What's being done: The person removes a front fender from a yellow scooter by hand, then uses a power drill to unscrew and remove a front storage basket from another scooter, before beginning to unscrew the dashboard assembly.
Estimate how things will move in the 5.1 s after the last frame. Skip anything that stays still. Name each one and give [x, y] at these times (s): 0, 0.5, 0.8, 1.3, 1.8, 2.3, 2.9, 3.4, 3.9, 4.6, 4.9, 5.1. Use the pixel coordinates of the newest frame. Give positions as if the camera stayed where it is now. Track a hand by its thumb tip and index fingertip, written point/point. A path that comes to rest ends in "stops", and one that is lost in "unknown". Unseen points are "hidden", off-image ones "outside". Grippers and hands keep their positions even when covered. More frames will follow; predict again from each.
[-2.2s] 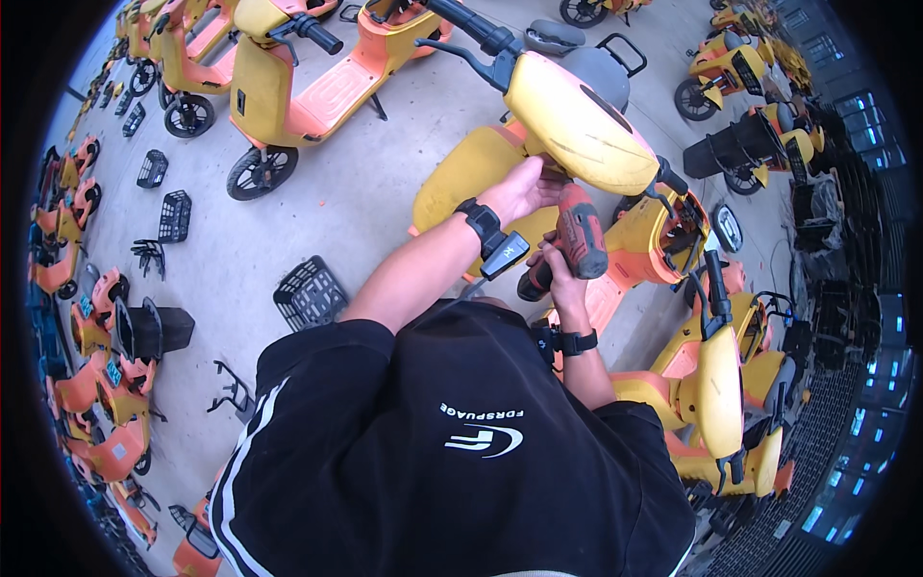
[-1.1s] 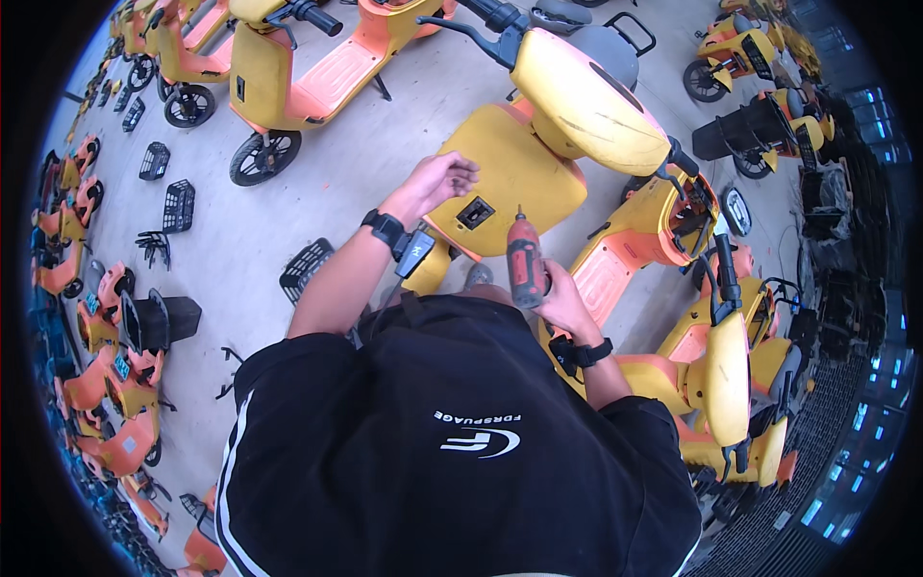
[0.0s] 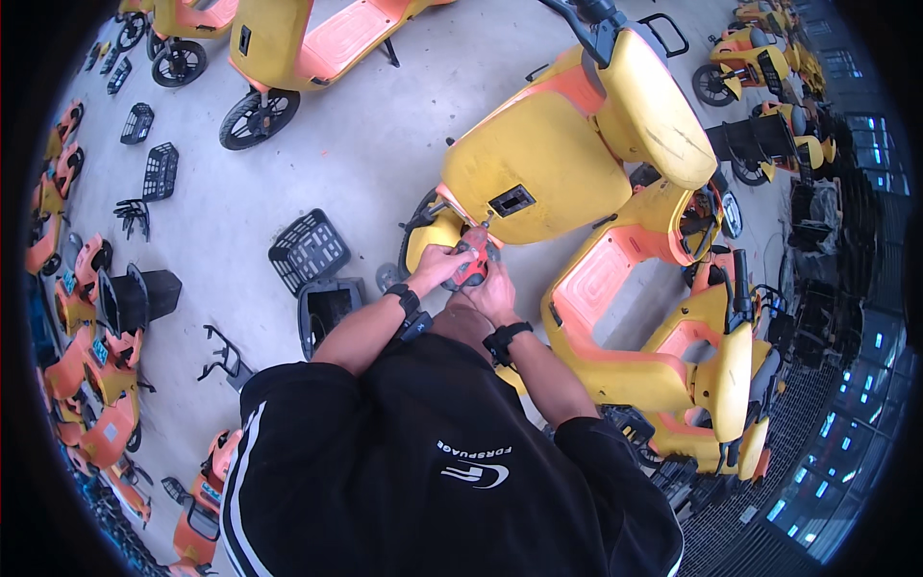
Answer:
red cordless power drill: [472, 257] [470, 257] [471, 257] [468, 258] [469, 256] [464, 262] [467, 274] [462, 274] [462, 275] [459, 268] stops
left hand: [477, 256]/[465, 263] [474, 252]/[464, 260] [475, 257]/[463, 263] [477, 250]/[461, 258] [478, 251]/[457, 248] [473, 226]/[460, 236] [488, 225]/[477, 229] [485, 248]/[470, 248] [483, 247]/[469, 246] [485, 245]/[474, 235] [488, 245]/[479, 228] [490, 249]/[482, 233]
right hand: [467, 285]/[486, 263] [464, 285]/[484, 262] [466, 286]/[483, 267] [460, 285]/[479, 269] [457, 284]/[475, 267] [458, 287]/[473, 273] [470, 298]/[483, 278] [462, 296]/[481, 269] [461, 291]/[478, 274] stops

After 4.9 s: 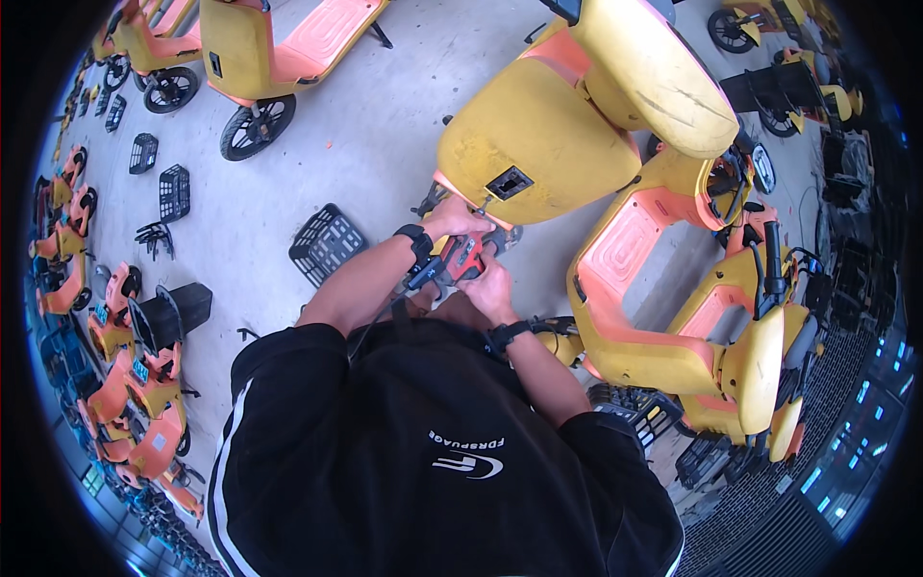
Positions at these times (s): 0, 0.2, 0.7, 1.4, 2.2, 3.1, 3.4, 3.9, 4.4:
red cordless power drill: [464, 254] [462, 257] [455, 257] [455, 255] [466, 261] [546, 315] [547, 316] [557, 304] [566, 287]
left hand: [492, 230]/[484, 211] [495, 235]/[487, 216] [479, 236]/[464, 239] [480, 231]/[466, 235] [483, 204]/[477, 206] [342, 311]/[336, 307] [352, 281]/[354, 293] [380, 252]/[382, 252] [365, 361]/[370, 366]
right hand: [462, 278]/[479, 259] [462, 278]/[481, 258] [462, 280]/[478, 260] [457, 281]/[475, 261] [480, 291]/[491, 264] [541, 337]/[558, 327] [543, 331]/[561, 326] [546, 321]/[565, 321] [565, 301]/[578, 303]

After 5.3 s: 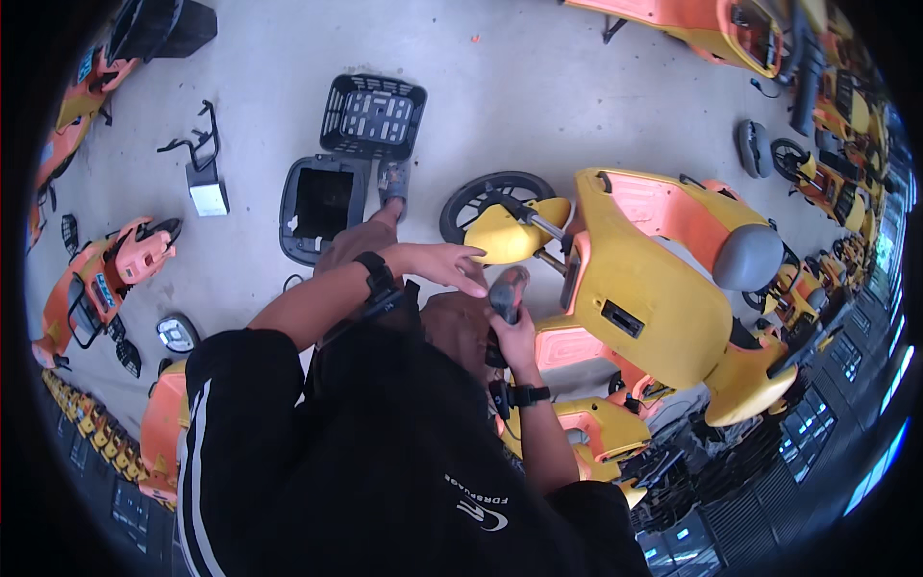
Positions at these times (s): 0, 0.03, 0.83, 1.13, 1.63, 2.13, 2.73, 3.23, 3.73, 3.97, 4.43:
red cordless power drill: [506, 294] [495, 281] [466, 196] [475, 177] [501, 174] [496, 177] [501, 178] [496, 176] [503, 176] stops
left hand: [480, 286]/[476, 261] [484, 284]/[482, 252] [477, 195]/[471, 189] [482, 174]/[479, 171] [510, 172]/[504, 170] [504, 169]/[498, 166] [508, 166]/[505, 164] [498, 178]/[490, 171] [510, 165]/[506, 158] [512, 165]/[508, 158] [519, 166]/[515, 160]
right hand: [496, 323]/[507, 316] [484, 303]/[496, 295] [443, 211]/[462, 213] [450, 183]/[471, 191] [478, 171]/[488, 183] [475, 168]/[488, 181] [477, 167]/[492, 182] [474, 169]/[489, 183] [479, 165]/[489, 179] [480, 162]/[491, 178] [489, 161]/[493, 176]

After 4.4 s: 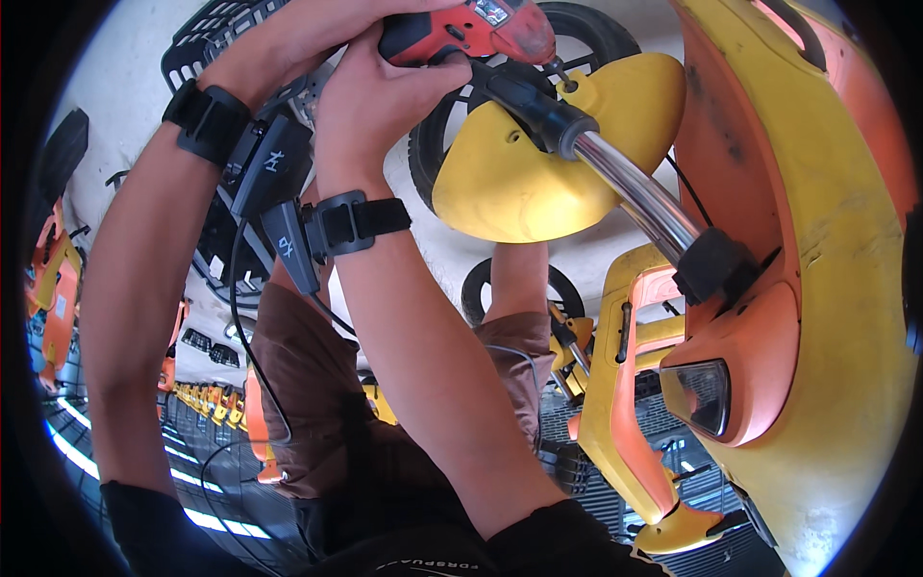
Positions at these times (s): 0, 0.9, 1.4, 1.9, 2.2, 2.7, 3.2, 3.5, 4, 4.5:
red cordless power drill: [469, 29] [429, 78] [384, 134] [352, 180] [364, 179] [362, 172] [363, 178] [373, 166] [352, 264] [461, 284]
left hand: outside [523, 15]/outside [560, 89]/[555, 69] [566, 85]/[557, 78] [573, 80]/[543, 83] [566, 88]/[560, 77] [573, 81]/[549, 82] [469, 2]/[448, 31] [230, 240]/[226, 274] [445, 197]/[422, 175]
right hand: [391, 12]/[448, 38] [418, 55]/[425, 57] [315, 131]/[384, 100] [315, 200]/[368, 179] [332, 201]/[377, 181] [327, 204]/[373, 183] [331, 209]/[376, 190] [335, 215]/[376, 196] [350, 304]/[369, 281] [454, 285]/[445, 283]

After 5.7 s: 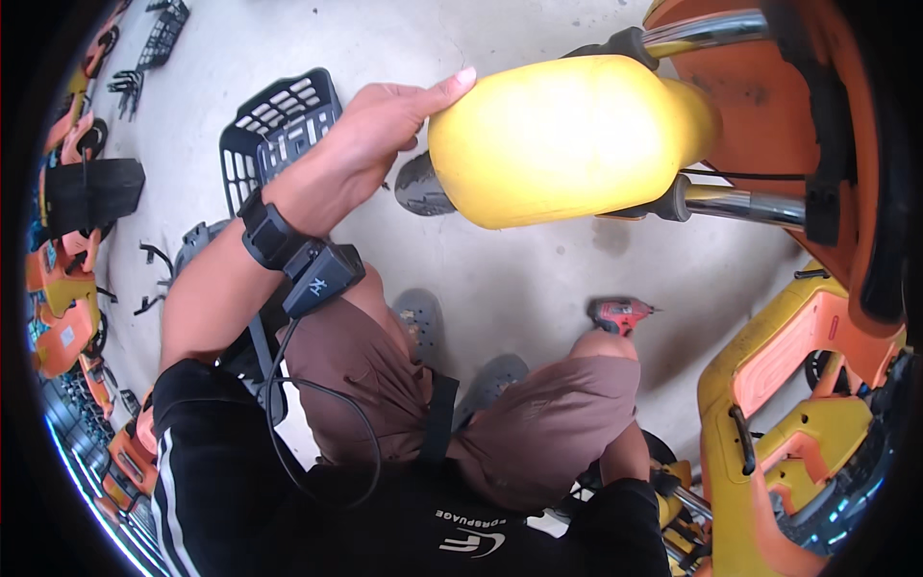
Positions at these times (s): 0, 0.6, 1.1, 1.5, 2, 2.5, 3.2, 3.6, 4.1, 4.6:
red cordless power drill: [617, 313] [613, 298] [733, 286] [647, 263] [640, 267] [635, 270] [633, 270] [648, 284] [663, 295] hidden
yellow front fender: [562, 140] [525, 99] [504, 76] [488, 37] [489, 43] [486, 45] [482, 40] [489, 43] [543, 84] [543, 84]
left hand: [469, 83]/[464, 120] [434, 62]/[443, 77] [421, 31]/[441, 46] outside/[428, 15] outside/[431, 21] [421, 1]/[429, 25] [420, 2]/[430, 28] [423, 0]/[421, 14] [614, 217]/[608, 214] [616, 147]/[621, 149]
right hand: [600, 329]/[620, 332] [602, 318]/[618, 321] [727, 300]/[713, 252] [634, 272]/[617, 240] [630, 287]/[611, 251] [633, 287]/[616, 264] [631, 285]/[615, 262] [647, 301]/[628, 270] [660, 309]/[644, 273] unknown

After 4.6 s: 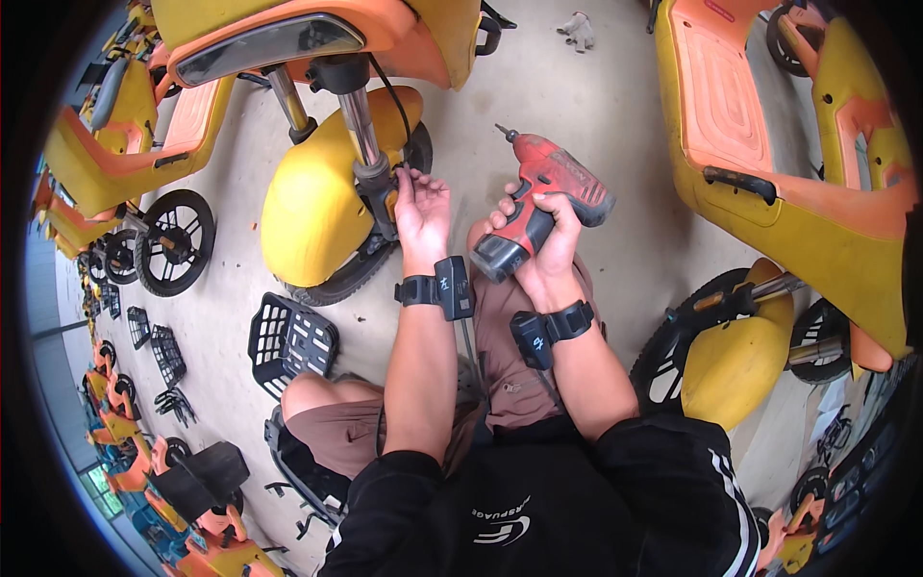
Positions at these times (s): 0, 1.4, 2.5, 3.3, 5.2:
red cordless power drill: hidden [543, 187] [589, 200] stops
yellow front fender: [322, 199] [322, 199] [325, 203] [330, 192] [323, 132]
left hand: [399, 170]/[409, 164] [311, 290]/[333, 287] [283, 277]/[296, 277] [289, 259]/[271, 270] [230, 220]/[229, 212]

